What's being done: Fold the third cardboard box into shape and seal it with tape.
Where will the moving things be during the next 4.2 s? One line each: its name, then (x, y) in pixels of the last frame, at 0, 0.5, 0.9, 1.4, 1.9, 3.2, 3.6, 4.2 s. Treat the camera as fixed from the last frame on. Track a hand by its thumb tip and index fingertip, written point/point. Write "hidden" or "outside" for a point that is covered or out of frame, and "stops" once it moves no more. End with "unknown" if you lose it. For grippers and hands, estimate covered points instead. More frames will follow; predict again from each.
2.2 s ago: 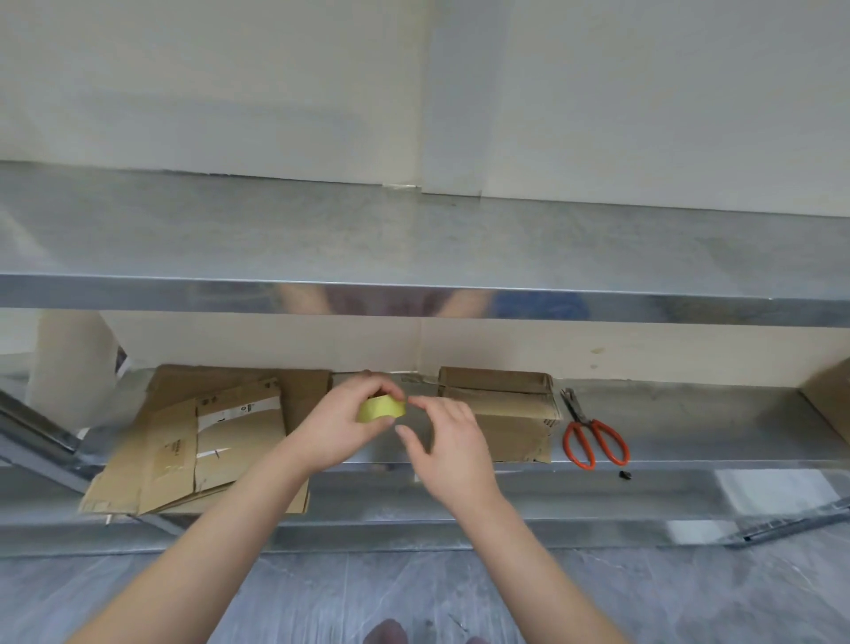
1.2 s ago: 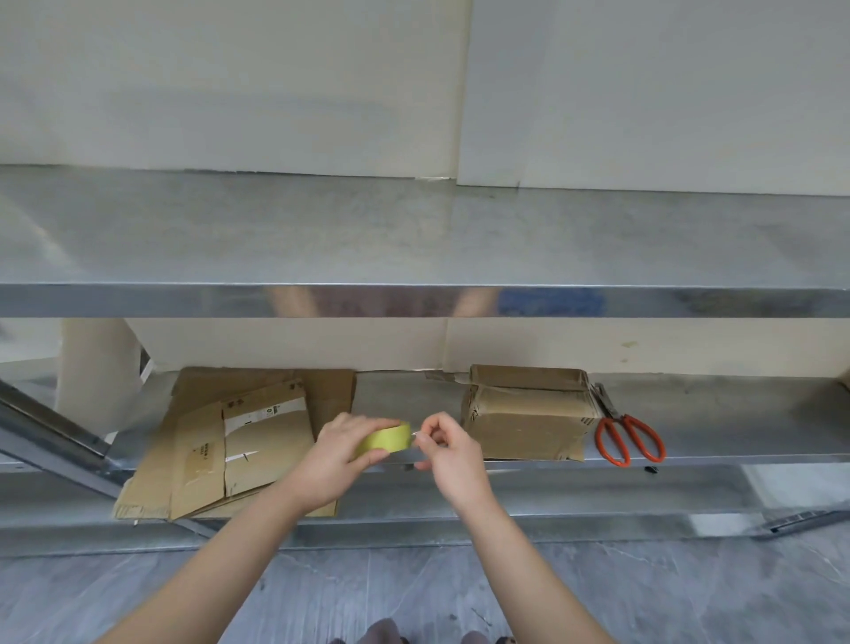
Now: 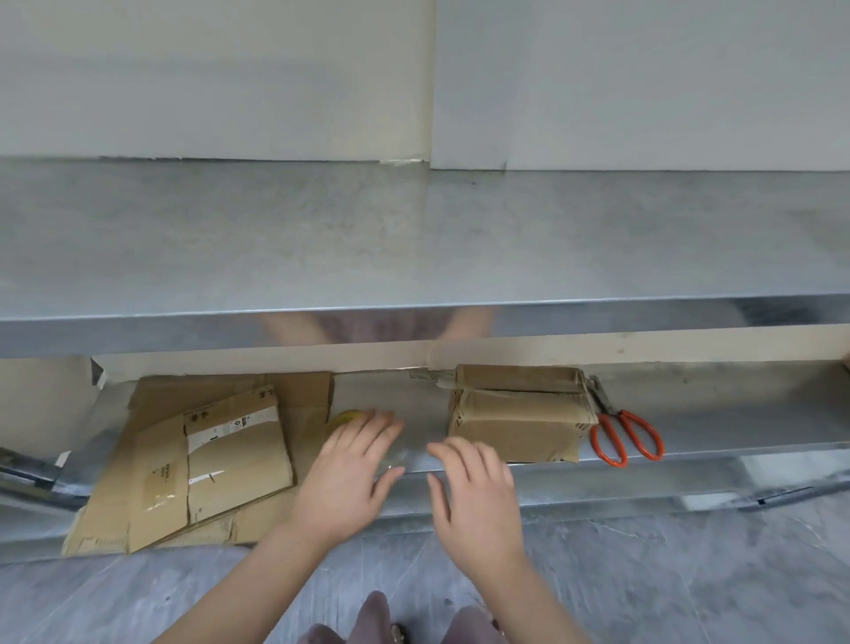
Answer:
yellowish tape roll: (348, 422) (348, 422) (348, 422) (348, 422) (348, 422) (348, 422) (348, 422) (356, 438)
left hand: (402, 464)/(398, 421) (468, 410)/(467, 379) (466, 415)/(459, 394) (465, 406)/(473, 384) (485, 421)/(480, 399) (519, 469)/(511, 411) (488, 487)/(476, 412) (354, 477)/(357, 446)
right hand: (433, 474)/(431, 450) (577, 415)/(580, 382) (575, 418)/(575, 386) (578, 414)/(580, 382) (578, 416)/(568, 391) (547, 472)/(559, 416) (518, 478)/(513, 422) (400, 467)/(407, 432)

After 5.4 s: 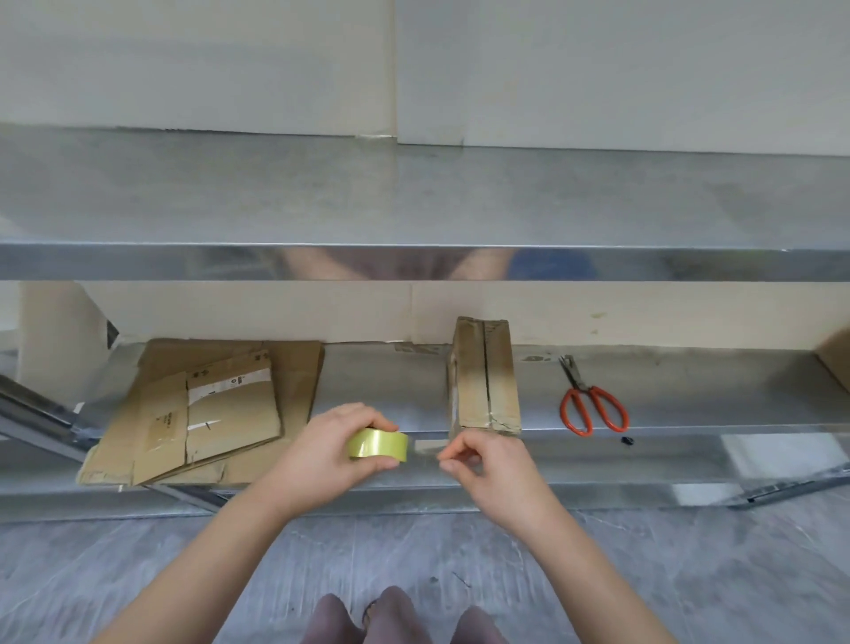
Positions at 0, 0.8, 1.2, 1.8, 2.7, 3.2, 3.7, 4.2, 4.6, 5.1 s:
yellowish tape roll: (377, 445) (430, 424) (427, 425) (436, 412) (398, 408) (386, 405) (383, 407) (391, 408) (396, 404) (383, 428)
red-handled scissors: (586, 397) (586, 397) (586, 397) (586, 397) (586, 397) (586, 397) (586, 397) (586, 394) (582, 404) (528, 477)
left hand: (400, 462)/(396, 432) (451, 436)/(450, 403) (445, 438)/(441, 409) (448, 416)/(457, 383) (413, 419)/(413, 395) (404, 415)/(398, 391) (408, 416)/(399, 396) (414, 418)/(404, 397) (418, 410)/(409, 393) (407, 422)/(405, 408)
right hand: (443, 463)/(440, 463) (546, 429)/(550, 434) (528, 428)/(530, 428) (521, 436)/(532, 406) (505, 428)/(493, 383) (495, 421)/(481, 384) (500, 437)/(481, 387) (587, 411)/(604, 392) (601, 421)/(610, 415) (531, 514)/(540, 474)

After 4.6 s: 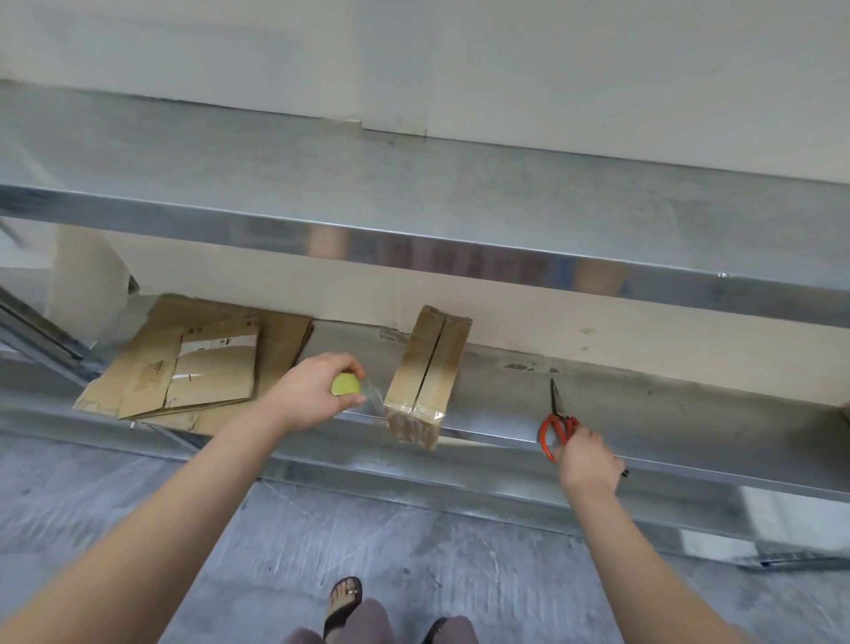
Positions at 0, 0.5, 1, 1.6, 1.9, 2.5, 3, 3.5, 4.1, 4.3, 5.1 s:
yellowish tape roll: (345, 385) (329, 406) (316, 404) (321, 401) (325, 401) (331, 398) (334, 406) (328, 399) (302, 376) (298, 379) (276, 380)
red-handled scissors: (558, 422) (463, 480) (352, 487) (362, 479) (358, 486) (526, 456) (519, 425) (523, 432) stops
left hand: (365, 394)/(362, 376) (353, 404)/(354, 390) (340, 399)/(347, 391) (345, 395)/(350, 390) (349, 398)/(353, 392) (350, 398)/(352, 387) (355, 407)/(354, 395) (348, 397)/(352, 387) (318, 391)/(316, 374) (315, 389)/(314, 375) (289, 411)/(296, 368)
right hand: (567, 441)/(580, 437) (449, 515)/(467, 477) (319, 492)/(332, 493) (347, 489)/(337, 484) (320, 488)/(349, 484) (506, 484)/(537, 463) (490, 454)/(514, 425) (420, 399)/(450, 373) (401, 401)/(421, 371) (333, 408)/(354, 373) (296, 412)/(291, 417)

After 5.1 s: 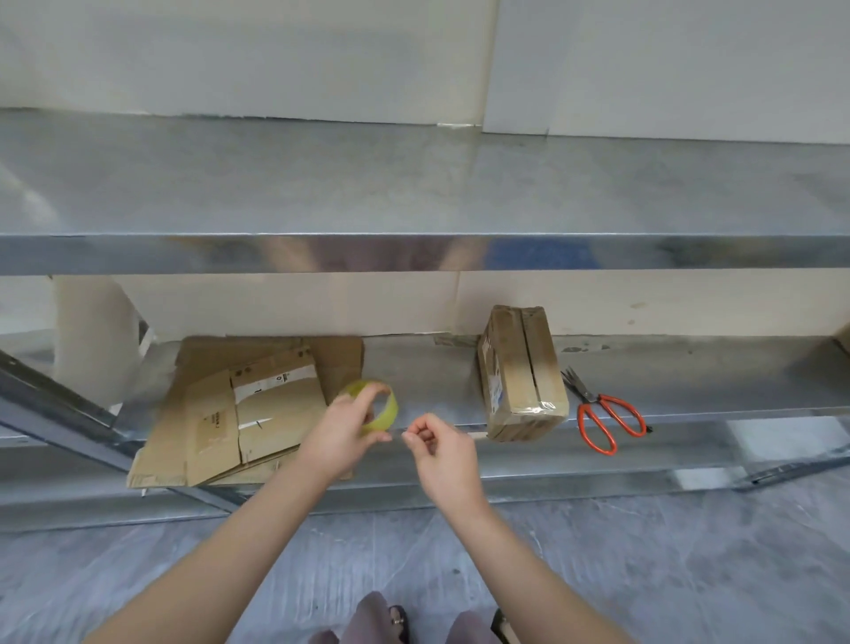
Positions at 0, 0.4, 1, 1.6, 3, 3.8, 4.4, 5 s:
yellowish tape roll: (372, 406) (383, 392) stops
small folded cardboard box: (522, 373) (522, 373) (522, 373) (522, 373) (529, 368) (527, 369) (527, 410) (514, 386)
left hand: (393, 436)/(388, 390) (407, 422)/(401, 373) (405, 411)/(399, 376) (542, 455)/(523, 404) (524, 407)/(524, 389) (503, 365)/(489, 315) (524, 431)/(480, 357) (521, 443)/(491, 378)
right hand: (407, 435)/(410, 441) (429, 405)/(428, 408) (416, 418)/(428, 386) (571, 451)/(567, 414) (548, 409)/(556, 387) (547, 425)/(582, 401) (574, 395)/(586, 358) (541, 435)/(551, 373)

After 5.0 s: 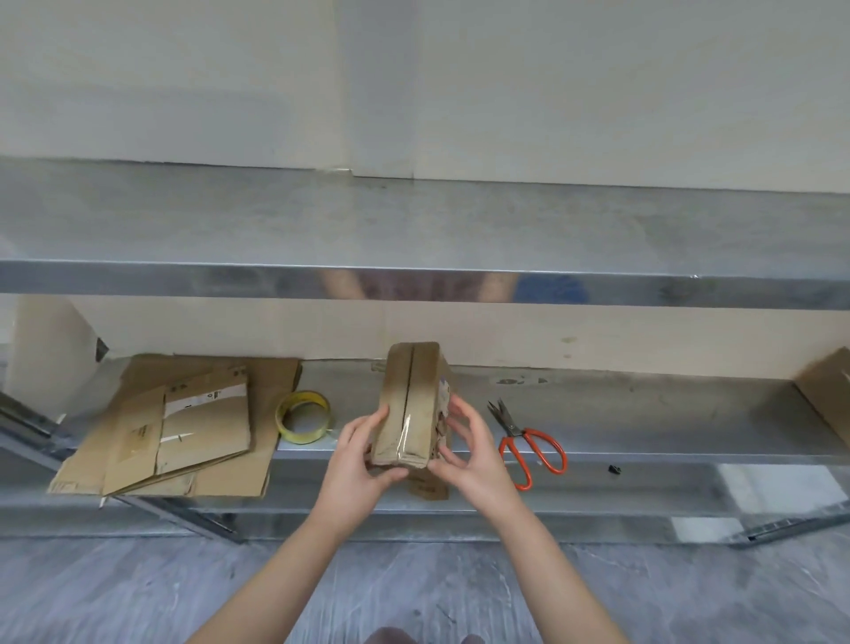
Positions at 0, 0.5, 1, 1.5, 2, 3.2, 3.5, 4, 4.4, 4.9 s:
yellowish tape roll: (304, 417) (304, 417) (304, 417) (304, 417) (303, 416) (329, 452) (332, 458) (359, 421) (362, 422) (368, 415)
small folded cardboard box: (413, 414) (424, 410) (426, 388) stops
left hand: (409, 471)/(387, 405) (420, 454)/(411, 403) (426, 421)/(409, 369) (400, 449)/(393, 379) (305, 444)/(310, 402) (328, 469)/(343, 445) (350, 483)/(359, 449) (382, 434)/(381, 411) (384, 428)/(380, 407) (388, 410)/(409, 388)
right hand: (428, 464)/(445, 402) (429, 451)/(443, 400) (428, 420)/(451, 369) (422, 444)/(433, 399) (340, 439)/(353, 406) (391, 462)/(393, 467) (429, 462)/(429, 464) (465, 432)/(467, 442) (456, 421)/(458, 425) (458, 425)/(461, 409)

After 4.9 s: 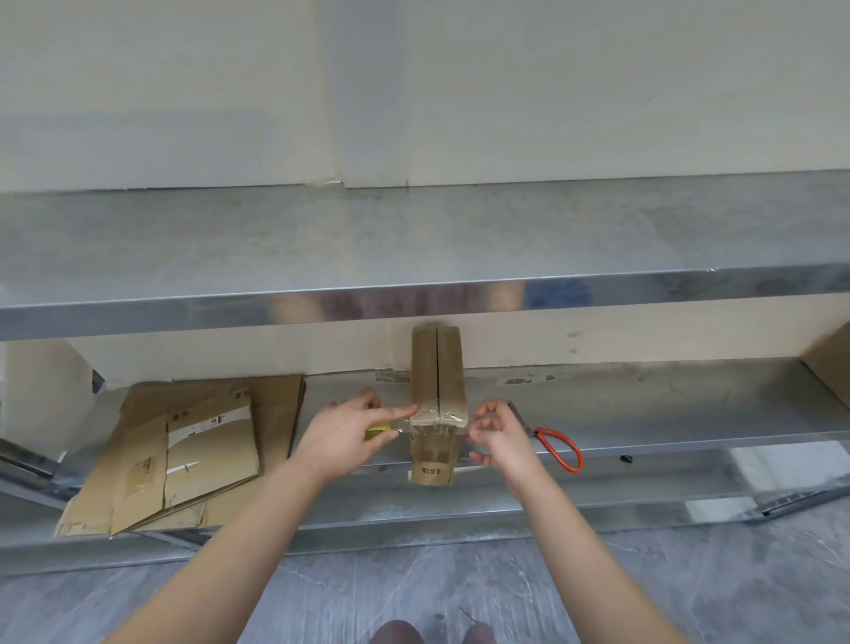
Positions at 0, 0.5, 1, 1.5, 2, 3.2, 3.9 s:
yellowish tape roll: (379, 430) (376, 429) (360, 420) (359, 424) (356, 427) (355, 436) (347, 440)
red-handled scissors: (547, 441) (547, 441) (547, 441) (547, 441) (530, 446) (501, 510) (372, 527)
left hand: (398, 424)/(418, 399) (397, 434)/(409, 402) (376, 427)/(375, 411) (377, 432)/(375, 411) (376, 435)/(370, 412) (374, 442)/(372, 424) (367, 443)/(366, 428)
right hand: (470, 432)/(472, 416) (452, 420)/(458, 387) (449, 419)/(451, 386) (492, 434)/(492, 402) (531, 457)/(551, 435) (490, 544)/(516, 505) (360, 522)/(368, 529)

